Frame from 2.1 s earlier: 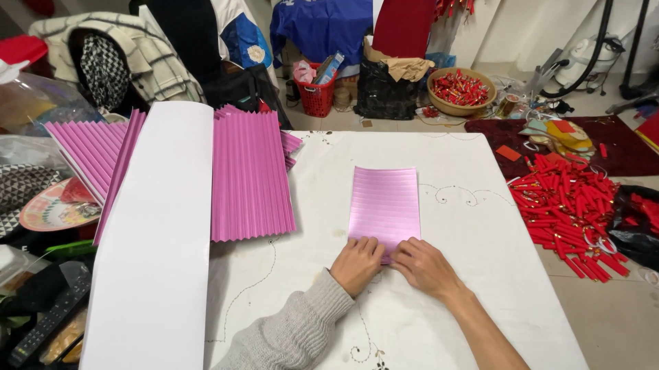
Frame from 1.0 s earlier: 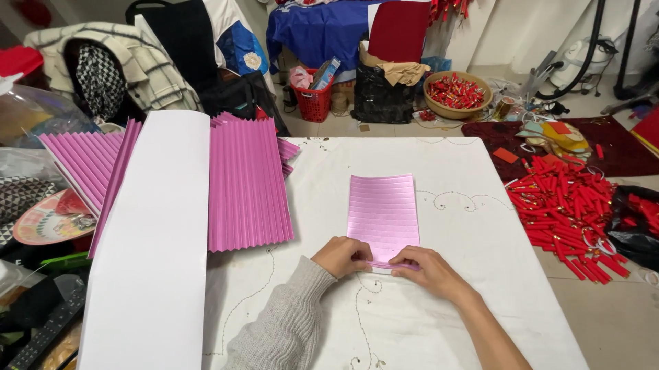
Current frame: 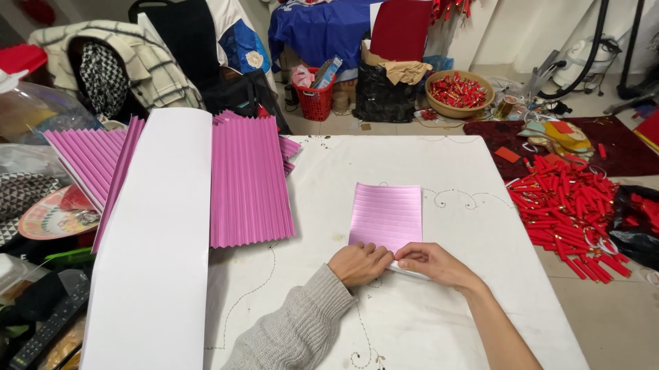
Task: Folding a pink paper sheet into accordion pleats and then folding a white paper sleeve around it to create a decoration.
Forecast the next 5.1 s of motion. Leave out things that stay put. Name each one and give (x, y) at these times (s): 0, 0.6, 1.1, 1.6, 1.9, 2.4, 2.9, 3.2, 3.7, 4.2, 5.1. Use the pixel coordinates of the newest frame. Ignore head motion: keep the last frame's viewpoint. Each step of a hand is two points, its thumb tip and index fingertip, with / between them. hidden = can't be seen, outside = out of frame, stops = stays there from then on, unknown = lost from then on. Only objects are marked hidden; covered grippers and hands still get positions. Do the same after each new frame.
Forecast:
pink paper sheet with white back: (387, 224) (383, 243) (390, 247) (394, 256) (401, 278) (400, 282) (400, 279) (401, 276) (395, 267) (404, 260) (405, 261)
left hand: (386, 267)/(385, 255) (387, 275)/(372, 260) (395, 281)/(378, 260) (397, 285)/(382, 256) (398, 304)/(401, 259) (394, 303)/(406, 263) (393, 295)/(409, 260) (394, 292)/(398, 265) (392, 288)/(383, 272) (389, 263)/(394, 260) (400, 271)/(393, 262)
right hand: (396, 265)/(392, 258) (390, 279)/(394, 258) (401, 283)/(400, 257) (406, 285)/(402, 260) (407, 308)/(399, 265) (410, 306)/(401, 267) (411, 302)/(407, 271) (411, 297)/(405, 272) (405, 292)/(405, 271) (410, 280)/(415, 260) (422, 286)/(415, 258)

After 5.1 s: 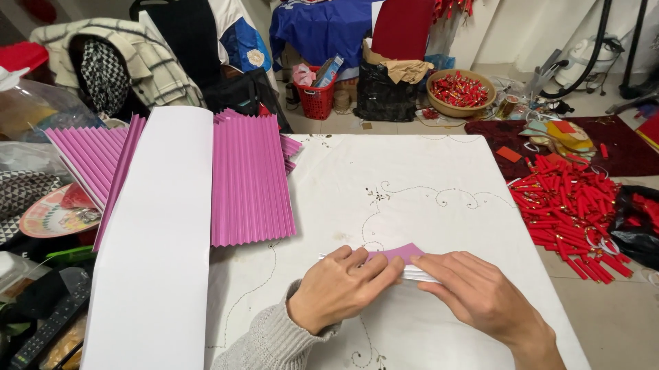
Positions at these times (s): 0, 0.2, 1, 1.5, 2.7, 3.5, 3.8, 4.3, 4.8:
pink paper sheet with white back: (405, 260) (408, 266) (404, 261) (407, 258) (411, 277) (420, 279) (421, 264) (430, 205) (419, 173)
left hand: (400, 270)/(393, 261) (401, 277)/(396, 265) (412, 279)/(412, 262) (417, 285)/(411, 269) (407, 307)/(391, 283) (401, 291)/(391, 278) (400, 287)/(380, 273) (408, 260)/(389, 241) (430, 280)/(410, 252)
right hand: (422, 285)/(415, 257) (423, 285)/(420, 266) (428, 282)/(423, 269) (420, 289)/(420, 269) (446, 299)/(437, 278) (450, 301)/(447, 262) (447, 284)/(446, 267) (425, 252)/(433, 258) (431, 242)/(438, 237)

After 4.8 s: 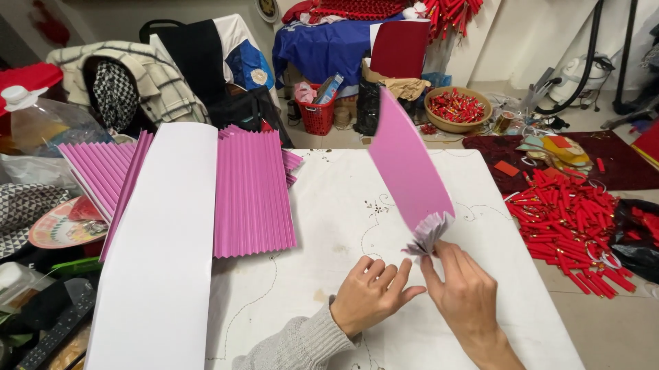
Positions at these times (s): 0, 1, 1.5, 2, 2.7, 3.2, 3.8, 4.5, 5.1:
pink paper sheet with white back: (415, 185) (378, 241) (377, 236) (377, 232) (377, 238) (376, 236) (383, 249) (383, 260) (383, 259)
left hand: (427, 289)/(407, 261) (374, 286)/(371, 280) (375, 278)/(378, 275) (388, 281)/(384, 262) (383, 280)/(365, 268) (385, 277)/(352, 265) (387, 264)/(360, 265) (369, 268)/(352, 276) (369, 270)/(352, 278)
right hand: (428, 252)/(434, 247) (394, 291)/(390, 285) (397, 281)/(389, 279) (392, 270)/(388, 269) (390, 281)/(383, 264) (391, 274)/(390, 265) (383, 282)/(394, 281) (379, 293)/(388, 295) (378, 294)/(387, 295)

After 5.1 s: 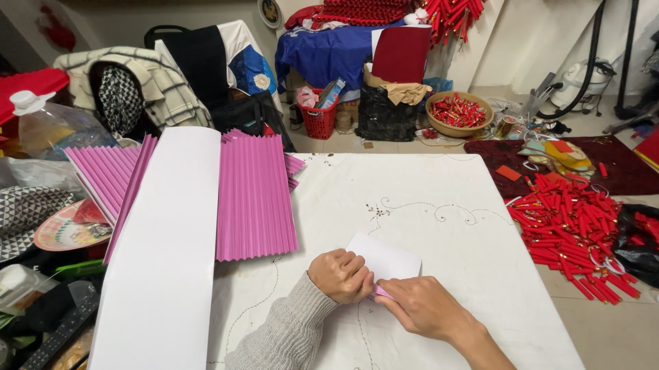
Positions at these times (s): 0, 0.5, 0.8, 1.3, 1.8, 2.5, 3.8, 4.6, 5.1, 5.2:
pink paper sheet with white back: (385, 262) (386, 263) (386, 263) (386, 263) (389, 265) (410, 219) (381, 239) (377, 239) (384, 239) (383, 246)
left hand: (371, 273)/(354, 282) (372, 274)/(353, 283) (378, 273)/(358, 280) (387, 281)/(357, 280) (400, 299)/(364, 279) (381, 249)/(368, 249) (383, 286)/(376, 274) (370, 288)/(364, 280) (384, 282)/(383, 259) (392, 282)/(383, 261)
right hand: (380, 297)/(390, 299) (381, 298)/(390, 298) (384, 297)/(389, 292) (382, 298)/(398, 299) (399, 291)/(393, 278) (391, 273)/(395, 268) (393, 290)/(394, 281) (385, 287)/(389, 284) (396, 270)/(396, 270) (397, 272)/(396, 275)

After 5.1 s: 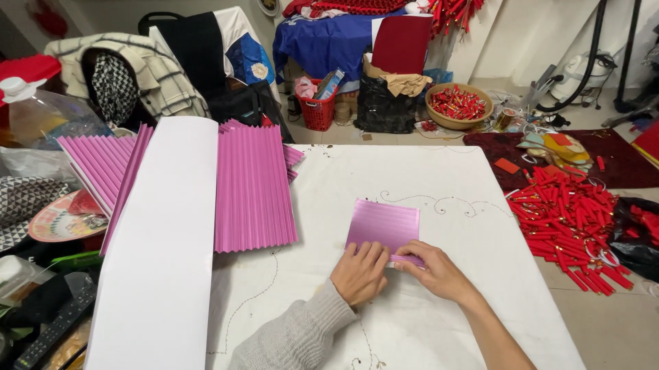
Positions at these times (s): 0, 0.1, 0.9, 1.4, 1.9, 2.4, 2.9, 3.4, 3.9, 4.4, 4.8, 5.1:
pink paper sheet with white back: (384, 232) (383, 239) (385, 275) (379, 265) (382, 273) (388, 269) (384, 254) (384, 265) (399, 272) stops
left hand: (384, 275)/(382, 252) (392, 275)/(383, 254) (390, 304)/(393, 264) (390, 299)/(359, 284) (387, 302)/(370, 271) (394, 294)/(369, 283) (390, 286)/(362, 278) (385, 292)/(352, 280) (391, 270)/(397, 260) (389, 267)/(387, 262) (391, 272)/(384, 266) (403, 279)/(395, 256)
right hand: (396, 263)/(396, 263) (397, 265)/(396, 269) (401, 277)/(388, 273) (395, 291)/(385, 273) (394, 296)/(379, 269) (403, 295)/(392, 274) (399, 287)/(394, 260) (402, 287)/(401, 268) (403, 282)/(407, 268) (416, 280)/(418, 262) (416, 280)/(416, 257) (412, 278)/(413, 266)

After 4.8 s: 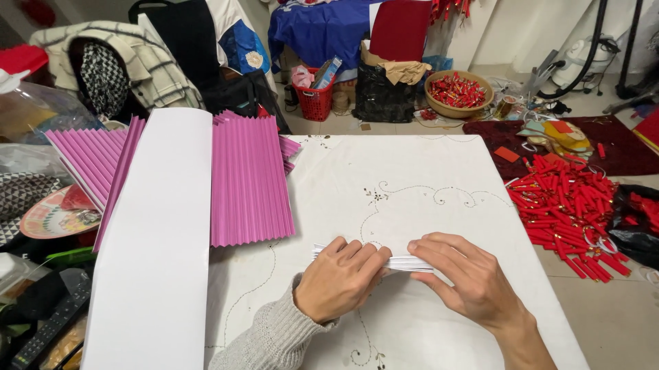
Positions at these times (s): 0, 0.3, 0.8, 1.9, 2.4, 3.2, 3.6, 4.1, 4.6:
pink paper sheet with white back: (396, 263) (396, 263) (397, 271) (395, 279) (402, 261) (423, 199) (396, 231) (381, 253) (380, 245)
left hand: (388, 264)/(381, 258) (400, 272)/(392, 248) (402, 276)/(380, 269) (397, 300)/(380, 274) (380, 269)/(376, 261) (412, 274)/(405, 255) (399, 274)/(409, 258) (379, 305)/(375, 293) (374, 285)/(376, 285)
right hand: (413, 272)/(413, 249) (409, 270)/(410, 258) (410, 272)/(401, 262) (411, 291)/(403, 272) (423, 262)/(414, 247) (417, 251)/(429, 258) (415, 274)/(414, 257) (392, 306)/(394, 297) (393, 289)/(389, 287)

